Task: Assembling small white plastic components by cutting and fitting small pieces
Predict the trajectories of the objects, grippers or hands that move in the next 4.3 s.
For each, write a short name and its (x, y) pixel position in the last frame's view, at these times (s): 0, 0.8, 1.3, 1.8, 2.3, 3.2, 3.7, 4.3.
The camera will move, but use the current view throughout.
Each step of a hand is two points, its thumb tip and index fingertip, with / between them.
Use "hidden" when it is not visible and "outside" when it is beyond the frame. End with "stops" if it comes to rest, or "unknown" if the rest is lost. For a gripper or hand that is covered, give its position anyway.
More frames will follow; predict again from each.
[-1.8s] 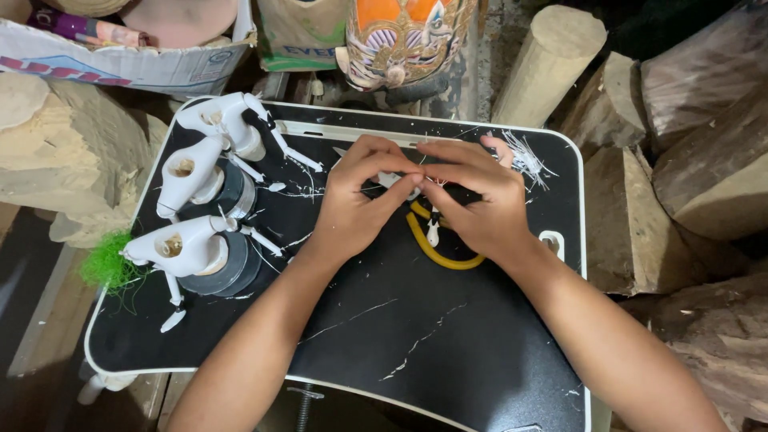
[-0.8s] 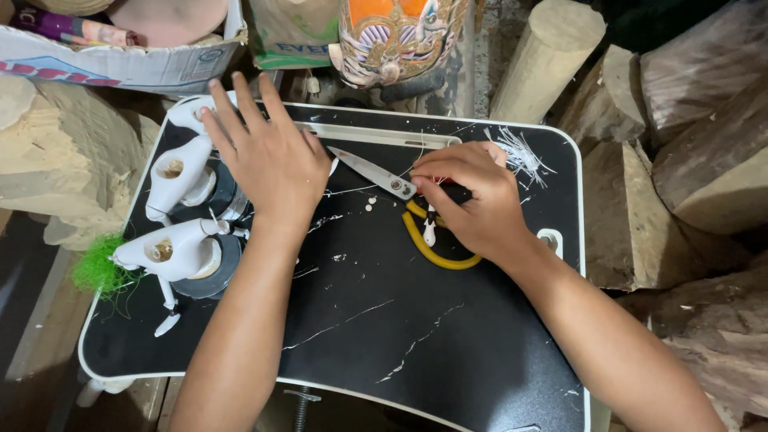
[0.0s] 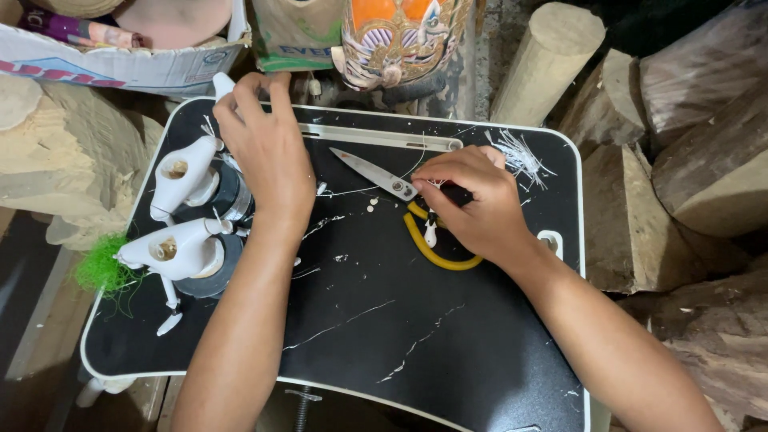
white puppet torso with jointed arm: (228, 94) (304, 112) (309, 117) (351, 162) (370, 183) (376, 188) stops
left hand: (288, 110)/(284, 72) (296, 152)/(307, 96) (307, 139)/(314, 98) (354, 170)/(364, 137) (377, 180)/(393, 165) (395, 185)/(399, 174) stops
right hand: (418, 190)/(419, 182) (417, 189)/(420, 182) (418, 178)/(416, 175) (426, 173)/(421, 167) (419, 182)/(415, 176) (410, 182)/(410, 181) stops

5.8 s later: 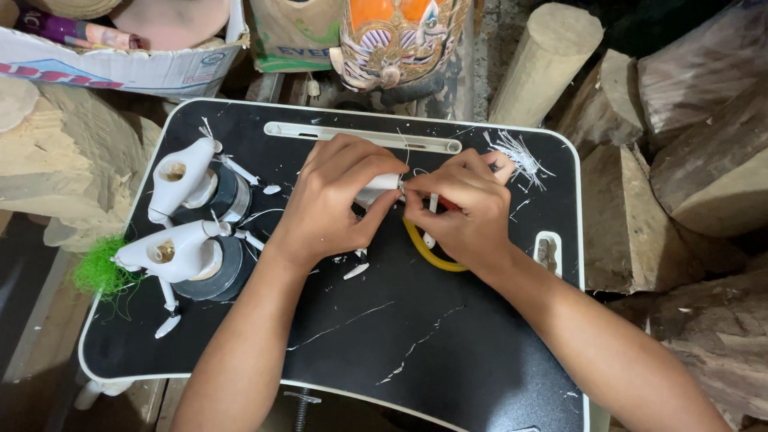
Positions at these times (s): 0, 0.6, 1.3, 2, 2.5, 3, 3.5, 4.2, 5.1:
right hand: (408, 183)/(408, 191) (408, 181)/(409, 182) stops

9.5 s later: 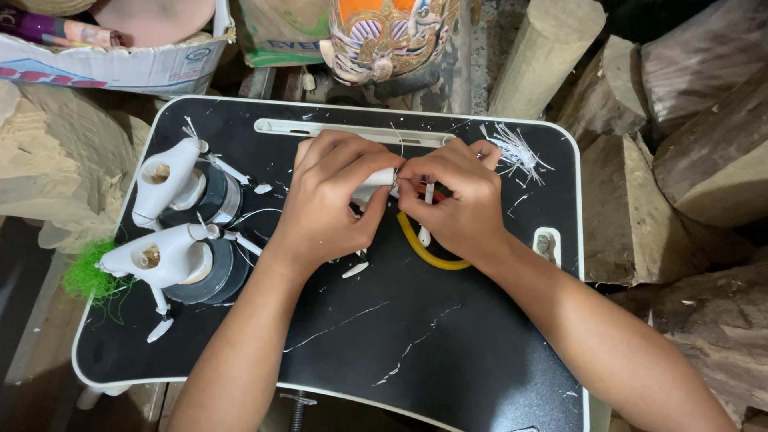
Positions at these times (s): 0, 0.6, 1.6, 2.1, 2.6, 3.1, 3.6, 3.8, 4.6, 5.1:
white puppet torso with jointed arm: (371, 181) (372, 182) (370, 175) (375, 176) (378, 179) (377, 175) (359, 170) (369, 174) (368, 174) (390, 187)
left hand: (389, 178)/(399, 165) (391, 179)/(403, 162) (385, 167)/(388, 147) (393, 166)/(395, 151) (395, 168)/(398, 156) (399, 174)/(381, 165) (387, 171)/(371, 155) (392, 168)/(387, 153) (391, 168)/(385, 139) (410, 176)/(406, 149)
right hand: (397, 176)/(401, 176) (398, 172)/(400, 174) (412, 158)/(410, 159) (411, 170)/(407, 166) (407, 171)/(405, 167) (414, 169)/(410, 169) (418, 162)/(414, 159) (416, 162)/(414, 152) (421, 154)/(417, 149) (417, 167)/(411, 158)

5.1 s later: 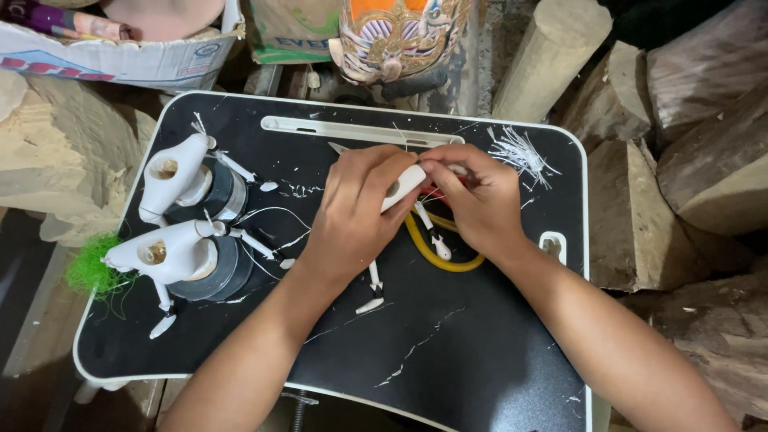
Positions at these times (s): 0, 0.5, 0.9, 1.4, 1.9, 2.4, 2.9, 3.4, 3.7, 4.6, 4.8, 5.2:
white puppet torso with jointed arm: (400, 187) (394, 184) (402, 189) (396, 179) (389, 178) (384, 179) (385, 183) (376, 183) (378, 188) (366, 170) (365, 171) (368, 182)
small white puppet arm with string: (432, 230) (434, 231) (434, 234) (433, 231) (434, 231) (442, 246) (432, 232) stops
left hand: (420, 177)/(417, 150) (400, 192)/(408, 144) (425, 199)/(421, 152) (391, 197)/(410, 150) (415, 200)/(398, 123) (413, 194)/(407, 141) (417, 192)/(408, 154) (409, 190)/(395, 150) (418, 197)/(398, 167) (404, 177)/(387, 152) (400, 175)/(383, 154) (400, 186)/(400, 170)
right hand: (426, 168)/(420, 158) (434, 163)/(429, 156) (431, 162)/(428, 151) (435, 157)/(431, 147) (431, 157)/(434, 148) (413, 212)/(418, 205) (407, 227)/(415, 232) (381, 275)/(372, 281) (383, 257)/(383, 257) (472, 156)/(472, 148) (474, 156)/(476, 149) (476, 149)/(481, 141)

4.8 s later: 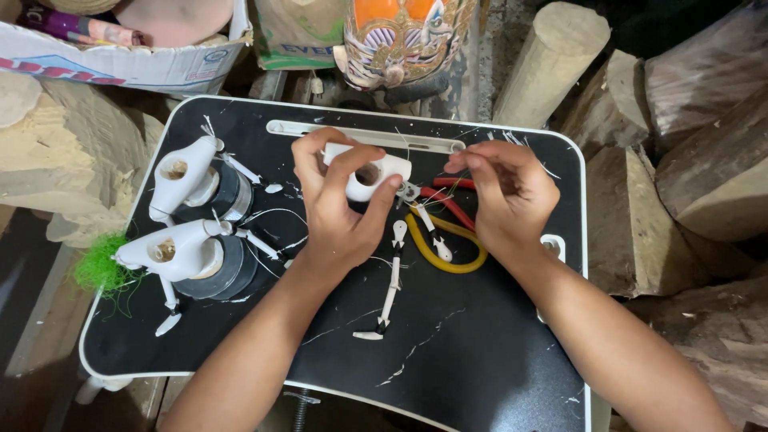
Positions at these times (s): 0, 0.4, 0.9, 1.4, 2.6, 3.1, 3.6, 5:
white puppet torso with jointed arm: (367, 172) (370, 182) (378, 181) (383, 181) (385, 183) (386, 183) (383, 182) (373, 184)
left hand: (401, 175)/(385, 155) (401, 186)/(401, 170) (410, 179)/(408, 162) (412, 181)/(410, 165) (412, 184)/(412, 169) (413, 186)/(413, 171) (411, 182)/(411, 165) (406, 183)/(404, 172)
right hand: (474, 157)/(476, 151) (475, 151)/(480, 143) (432, 173)/(435, 172) (430, 178)/(431, 180) (427, 183)/(429, 184) (426, 183)/(429, 184) (431, 185)/(428, 181) (434, 181)/(437, 166)

